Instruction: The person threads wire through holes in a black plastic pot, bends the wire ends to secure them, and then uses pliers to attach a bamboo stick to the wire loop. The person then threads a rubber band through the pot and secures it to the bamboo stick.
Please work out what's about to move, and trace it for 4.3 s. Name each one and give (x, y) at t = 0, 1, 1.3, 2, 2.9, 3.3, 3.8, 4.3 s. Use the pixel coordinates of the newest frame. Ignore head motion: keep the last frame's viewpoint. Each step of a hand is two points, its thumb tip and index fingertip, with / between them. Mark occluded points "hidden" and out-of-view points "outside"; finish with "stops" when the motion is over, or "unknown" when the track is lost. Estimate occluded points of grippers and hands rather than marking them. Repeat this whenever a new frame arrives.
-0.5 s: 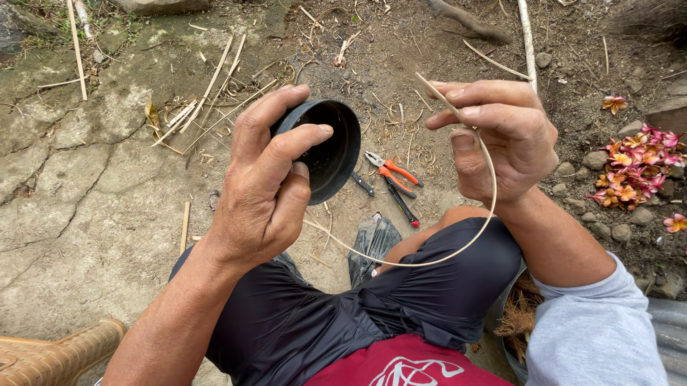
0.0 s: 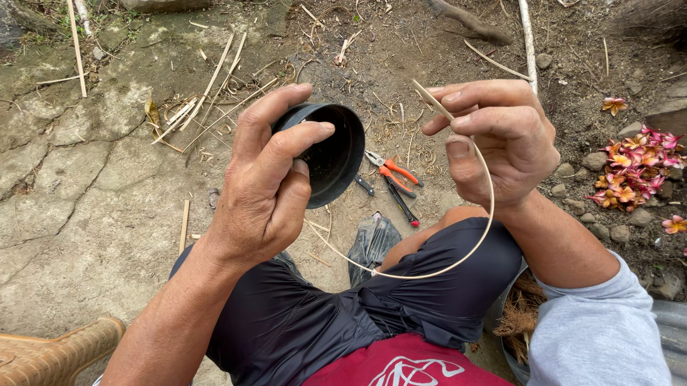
thin curved bamboo strip: (469, 254) (468, 272) (473, 283) (477, 291) (480, 317) (482, 327) (480, 330) (478, 332)
left hand: (290, 167)/(327, 132) (292, 168)/(328, 143) (298, 171)/(335, 142) (297, 173)/(333, 145) (302, 176)/(333, 152) stops
right hand: (454, 129)/(462, 120) (433, 130)/(449, 117) (426, 127)/(444, 116) (418, 124)/(431, 109) (400, 146)/(411, 129) (397, 157)/(414, 137) (392, 164)/(408, 143) (396, 167)/(411, 146)

